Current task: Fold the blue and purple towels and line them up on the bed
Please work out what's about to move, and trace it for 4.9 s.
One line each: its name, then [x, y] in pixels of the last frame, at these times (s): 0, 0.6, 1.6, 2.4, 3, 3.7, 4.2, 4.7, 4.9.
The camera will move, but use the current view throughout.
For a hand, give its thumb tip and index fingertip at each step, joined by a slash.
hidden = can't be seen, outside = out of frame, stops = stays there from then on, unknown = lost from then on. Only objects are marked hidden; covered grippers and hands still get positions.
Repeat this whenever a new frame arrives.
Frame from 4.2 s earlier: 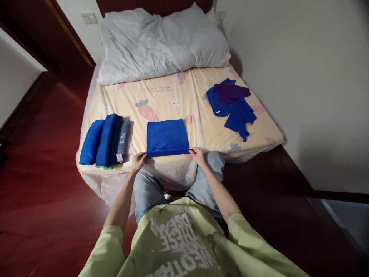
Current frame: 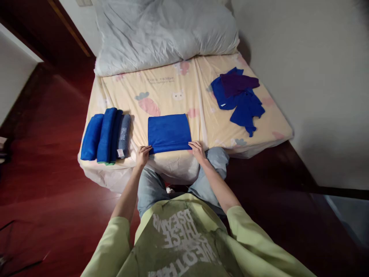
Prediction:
left hand: [149, 150]/[154, 148] [151, 154]/[153, 147] [148, 148]/[147, 148] stops

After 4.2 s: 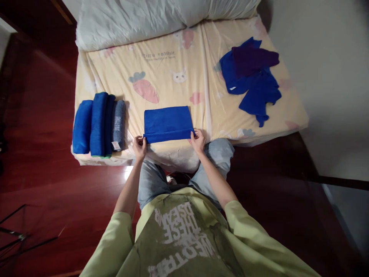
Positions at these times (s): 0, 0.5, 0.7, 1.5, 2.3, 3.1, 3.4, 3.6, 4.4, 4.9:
left hand: [145, 138]/[143, 137] [145, 138]/[143, 140] [145, 138]/[146, 139] [149, 142]/[150, 135] [145, 138]/[145, 137] [145, 137]/[145, 140] [144, 137]/[145, 140] [144, 137]/[145, 140] [145, 137]/[146, 140] [145, 137]/[144, 136]

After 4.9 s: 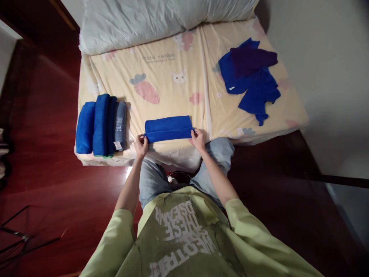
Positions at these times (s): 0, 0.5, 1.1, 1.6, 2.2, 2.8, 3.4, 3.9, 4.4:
left hand: [146, 137]/[145, 136] [146, 137]/[143, 135] [147, 137]/[146, 137] [152, 141]/[152, 134] [147, 138]/[147, 135] stops
right hand: [192, 130]/[191, 132] [192, 129]/[192, 132] [191, 133]/[189, 131] [190, 138]/[187, 131] [193, 133]/[191, 129] [192, 128]/[191, 131] [191, 126]/[191, 130] [190, 126]/[192, 130] [189, 130]/[187, 129]

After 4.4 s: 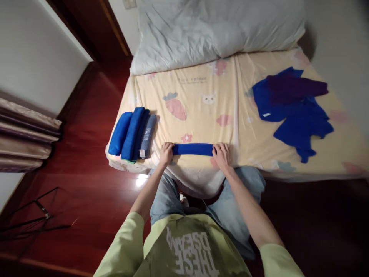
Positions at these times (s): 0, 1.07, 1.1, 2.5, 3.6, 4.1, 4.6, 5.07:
folded blue towel: [193, 149] [188, 148] [187, 148] [157, 139] stops
long blue towel: [304, 128] [304, 128] [304, 128] [304, 128] [304, 128] [304, 128] [304, 128] [318, 116]
left hand: [170, 148]/[175, 146] [166, 155]/[171, 150] [165, 156]/[171, 151] [152, 160]/[156, 155] [185, 192]/[188, 193] [202, 210]/[203, 211] [193, 209]/[195, 213] [193, 209]/[195, 212]
right hand: [214, 150]/[211, 148] [213, 147]/[205, 143] [212, 146]/[204, 142] [159, 121]/[156, 122] [235, 180]/[230, 175] [265, 170]/[260, 162] [288, 152]/[285, 145] [300, 142]/[298, 128]

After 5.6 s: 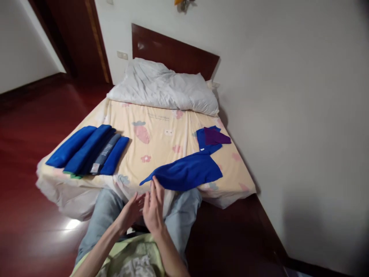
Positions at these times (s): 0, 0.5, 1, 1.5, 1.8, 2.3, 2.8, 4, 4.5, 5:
long blue towel: [186, 172] [169, 183] [167, 182] [154, 195] [154, 193] [135, 202] [150, 167] [174, 153] [176, 158] [180, 155]
left hand: [138, 191]/[150, 199] [129, 188]/[128, 191] [116, 194]/[122, 192] [99, 211]/[108, 207] [91, 220]/[103, 216] [49, 215]/[60, 213] [77, 143]/[79, 141] [105, 108]/[102, 111] [103, 121]/[101, 121] [127, 115]/[124, 116]
right hand: [147, 195]/[152, 180] [118, 227]/[120, 206] [139, 208]/[130, 201] [168, 173]/[159, 172] [165, 170]/[159, 171] [187, 167]/[185, 168] [218, 165]/[216, 163] [256, 168]/[255, 166] [257, 173]/[257, 174] [242, 156]/[243, 155]

